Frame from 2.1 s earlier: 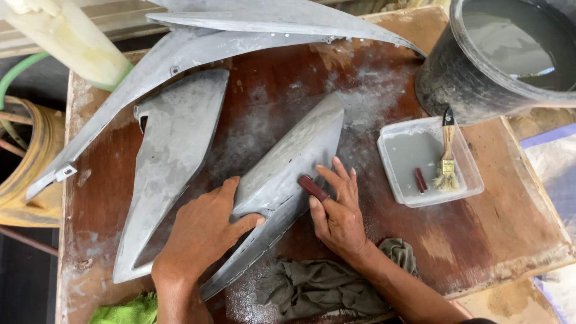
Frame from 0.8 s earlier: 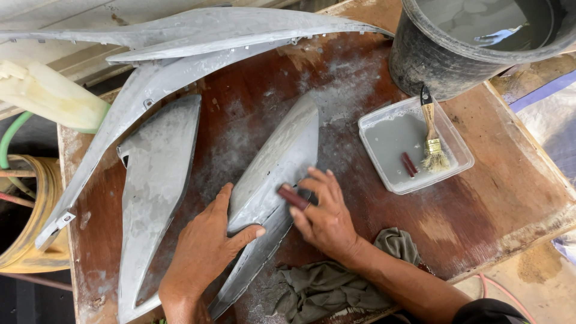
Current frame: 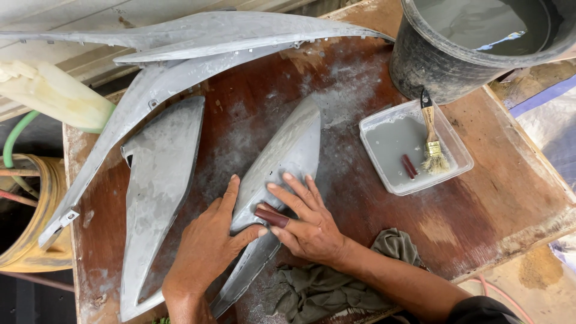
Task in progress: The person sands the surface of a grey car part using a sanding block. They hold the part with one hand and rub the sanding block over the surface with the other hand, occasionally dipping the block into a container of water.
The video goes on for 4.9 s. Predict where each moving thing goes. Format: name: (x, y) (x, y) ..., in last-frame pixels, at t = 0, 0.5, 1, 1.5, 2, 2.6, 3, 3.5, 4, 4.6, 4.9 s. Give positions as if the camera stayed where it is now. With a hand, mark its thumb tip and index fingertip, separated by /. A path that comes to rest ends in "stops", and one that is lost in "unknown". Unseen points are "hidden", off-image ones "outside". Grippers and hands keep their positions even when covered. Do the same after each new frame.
dark red sanding block: (271, 216) (275, 206) (269, 208) (270, 203) (273, 195) (292, 164) (283, 171) (288, 178) (289, 204) (278, 221) (306, 187)
right hand: (272, 229)/(261, 210) (276, 216)/(266, 202) (271, 221)/(259, 204) (273, 213)/(262, 198) (276, 205)/(266, 192) (292, 178)/(284, 165) (286, 180)/(282, 181) (286, 193)/(279, 179) (292, 215)/(280, 203) (281, 233)/(269, 217) (302, 203)/(302, 206)

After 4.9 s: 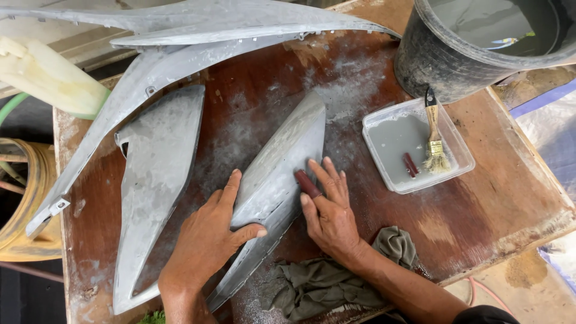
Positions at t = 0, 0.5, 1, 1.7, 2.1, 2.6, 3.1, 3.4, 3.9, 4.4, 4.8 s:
dark red sanding block: (307, 184) (309, 181) (306, 186) (319, 172) (306, 183) (313, 173) (293, 194) (312, 171) (315, 165) (310, 170) (305, 171)
right hand: (303, 200)/(303, 203) (306, 195)/(306, 204) (304, 200)/(306, 208) (315, 184)/(317, 190) (305, 195)/(304, 193) (310, 186)/(315, 197) (291, 207)/(297, 212) (307, 185)/(312, 191) (310, 180)/(313, 189) (304, 184)/(305, 185) (299, 186)/(301, 186)

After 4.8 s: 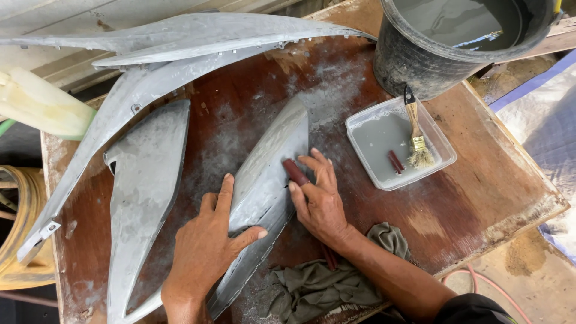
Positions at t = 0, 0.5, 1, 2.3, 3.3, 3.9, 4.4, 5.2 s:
dark red sanding block: (295, 172) (288, 175) (282, 189) (280, 175) (276, 186) (272, 191) (283, 182) (306, 163)
left hand: (267, 229)/(225, 180) (267, 229)/(224, 182) (267, 231)/(225, 179) (266, 231)/(225, 180) (268, 231)/(225, 180) (266, 232)/(225, 180) (268, 232)/(225, 180) (269, 216)/(229, 180)
right hand: (291, 187)/(293, 187) (284, 190)/(285, 187) (280, 203)/(286, 209) (277, 192)/(276, 186) (274, 201)/(275, 205) (271, 207)/(265, 190) (281, 195)/(276, 183) (305, 181)/(301, 179)

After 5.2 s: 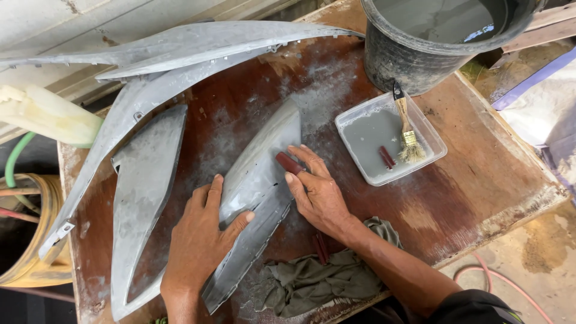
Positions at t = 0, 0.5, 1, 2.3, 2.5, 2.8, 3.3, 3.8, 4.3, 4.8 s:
dark red sanding block: (289, 163) (360, 132) (362, 135) (274, 178) (287, 156) (277, 179) (278, 179) (291, 149) (294, 137) (299, 128)
grey forked car panel: (251, 192) (245, 192) (245, 192) (256, 175) (262, 176) stops
left hand: (253, 214)/(217, 181) (345, 185)/(339, 152) (365, 157)/(350, 142) (260, 177)/(234, 153) (254, 174)/(238, 153) (253, 173)/(236, 154) (271, 202)/(238, 156) (274, 207)/(238, 156) stops
right hand: (288, 180)/(285, 179) (360, 145)/(368, 145) (365, 146)/(370, 145) (275, 194)/(271, 182) (285, 170)/(291, 177) (279, 190)/(276, 183) (279, 192)/(273, 180) (289, 162)/(287, 160) (290, 151)/(293, 160) (294, 141)/(300, 158)

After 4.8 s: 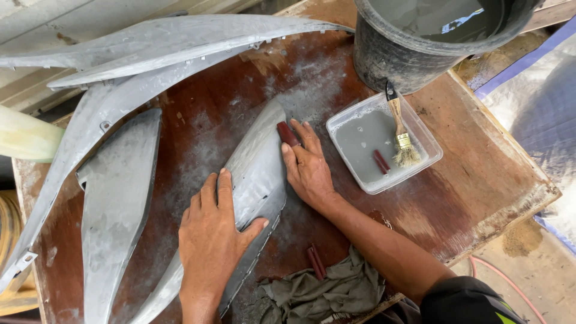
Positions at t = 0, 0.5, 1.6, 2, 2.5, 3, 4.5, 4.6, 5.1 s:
dark red sanding block: (287, 134) (287, 121) (284, 134) (283, 133) (286, 126) (287, 128) (282, 132) (275, 142) (289, 127)
right hand: (283, 150)/(290, 166) (285, 133)/(282, 124) (286, 148)/(279, 134) (286, 145)/(278, 136) (287, 136)/(284, 133) (290, 138)/(278, 138) (281, 144)/(277, 137) (276, 156)/(273, 159) (285, 142)/(285, 137)

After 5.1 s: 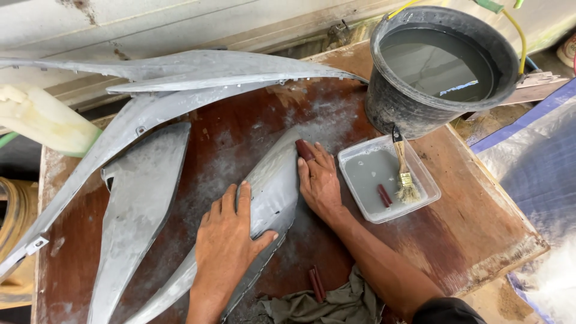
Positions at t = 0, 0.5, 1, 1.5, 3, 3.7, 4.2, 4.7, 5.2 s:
dark red sanding block: (305, 150) (302, 159) (300, 161) (296, 166) (278, 189) (284, 202) (290, 200) (289, 204) (291, 197)
left hand: (275, 235)/(241, 186) (275, 237)/(242, 185) (276, 237)/(244, 186) (277, 237)/(245, 186) (278, 235)/(236, 183) (256, 208)/(240, 186) stops
right hand: (300, 163)/(299, 159) (298, 173)/(302, 187) (299, 174)/(299, 185) (294, 179)/(294, 183) (276, 202)/(268, 188) (282, 215)/(283, 212) (287, 214)/(290, 219) (285, 220)/(290, 225) (287, 212)/(289, 216)

